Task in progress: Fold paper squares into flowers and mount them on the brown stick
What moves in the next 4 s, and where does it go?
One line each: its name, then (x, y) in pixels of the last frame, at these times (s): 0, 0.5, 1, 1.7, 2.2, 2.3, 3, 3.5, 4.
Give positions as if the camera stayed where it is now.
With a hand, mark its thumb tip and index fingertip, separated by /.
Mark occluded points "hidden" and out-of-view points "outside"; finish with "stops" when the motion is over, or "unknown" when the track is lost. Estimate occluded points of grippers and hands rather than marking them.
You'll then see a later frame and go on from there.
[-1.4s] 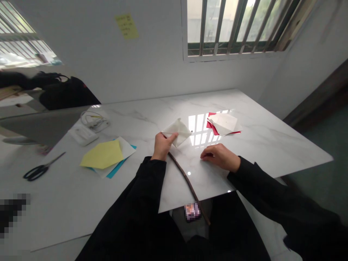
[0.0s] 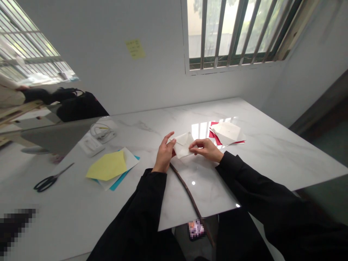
left hand: (179, 139)/(175, 133) (180, 140)/(179, 140) (186, 146)/(183, 143) (188, 146)/(185, 144) (188, 146)/(185, 144) (189, 146)/(185, 144) (191, 147)/(188, 144) stops
right hand: (189, 151)/(190, 150) (189, 150)/(189, 150) (189, 151)/(188, 151) (187, 150)/(187, 149) (187, 149)/(187, 148) (187, 148)/(187, 148) (188, 145)/(190, 146) (188, 146)/(193, 143) (188, 146)/(190, 143)

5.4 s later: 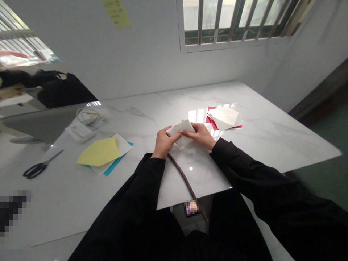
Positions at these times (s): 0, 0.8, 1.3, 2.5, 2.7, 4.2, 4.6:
folded white paper flower: (182, 132) (187, 125) (189, 123) (190, 123) (190, 123) (195, 118) (195, 118)
brown stick: (188, 184) (188, 184) (187, 180) (173, 182) (175, 176) hidden (182, 149)
left hand: (184, 133)/(180, 132) (161, 124)/(163, 123) (159, 149)/(160, 144) (159, 132)/(155, 131) (158, 134)/(153, 130) (167, 134)/(171, 135) (174, 129)/(178, 128)
right hand: (182, 133)/(182, 131) (188, 124)/(188, 123) (190, 123)/(189, 123) (189, 124)/(189, 123) (189, 124)/(189, 123) (195, 118)/(196, 116) (195, 118)/(195, 117)

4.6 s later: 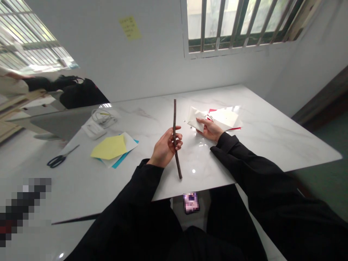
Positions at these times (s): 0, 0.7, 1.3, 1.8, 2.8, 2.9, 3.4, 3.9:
folded white paper flower: (196, 119) (194, 126) (194, 128) (201, 117) stops
brown stick: (175, 140) (176, 155) (174, 160) (187, 142) (181, 155) (182, 156) (183, 152) (171, 162)
left hand: (175, 128)/(179, 128) (182, 138)/(181, 124) (179, 132)/(181, 128) (171, 136)/(168, 131) (206, 151)/(207, 148) (206, 152)/(207, 147) (196, 150)/(201, 143) (185, 138)/(187, 133)
right hand: (196, 119)/(196, 118) (194, 127)/(191, 125) (193, 130)/(192, 128) (199, 117)/(199, 116) (198, 117)/(198, 116) (198, 117)/(198, 116) (200, 115)/(200, 114) (199, 119)/(197, 117)

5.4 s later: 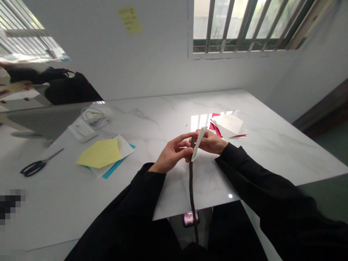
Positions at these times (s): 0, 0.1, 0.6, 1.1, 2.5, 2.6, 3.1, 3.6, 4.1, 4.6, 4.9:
folded white paper flower: (199, 144) (199, 145) (201, 147) (197, 141) (200, 124) (199, 124) (190, 130) (191, 129) (184, 125) stops
brown stick: (191, 186) (191, 186) (192, 186) (192, 186) (184, 168) (183, 168) (187, 180) (173, 173) (176, 173) (171, 170) (171, 170)
left hand: (194, 149)/(197, 134) (195, 150)/(197, 134) (197, 152)/(199, 136) (195, 148)/(196, 135) (192, 146)/(192, 136) (192, 147)/(192, 136) (190, 149)/(189, 142) (186, 145)/(184, 136) (183, 142)/(181, 133) (180, 138)/(177, 131) (179, 139)/(177, 131)
right hand: (200, 141)/(197, 141) (199, 142)/(197, 141) (199, 143)/(198, 143) (197, 139)/(191, 139) (200, 123)/(199, 121) (200, 123)/(199, 121) (189, 129)/(189, 127) (197, 124)/(197, 120) (197, 123)/(194, 129) (192, 128)/(191, 134) (191, 128)/(190, 133)

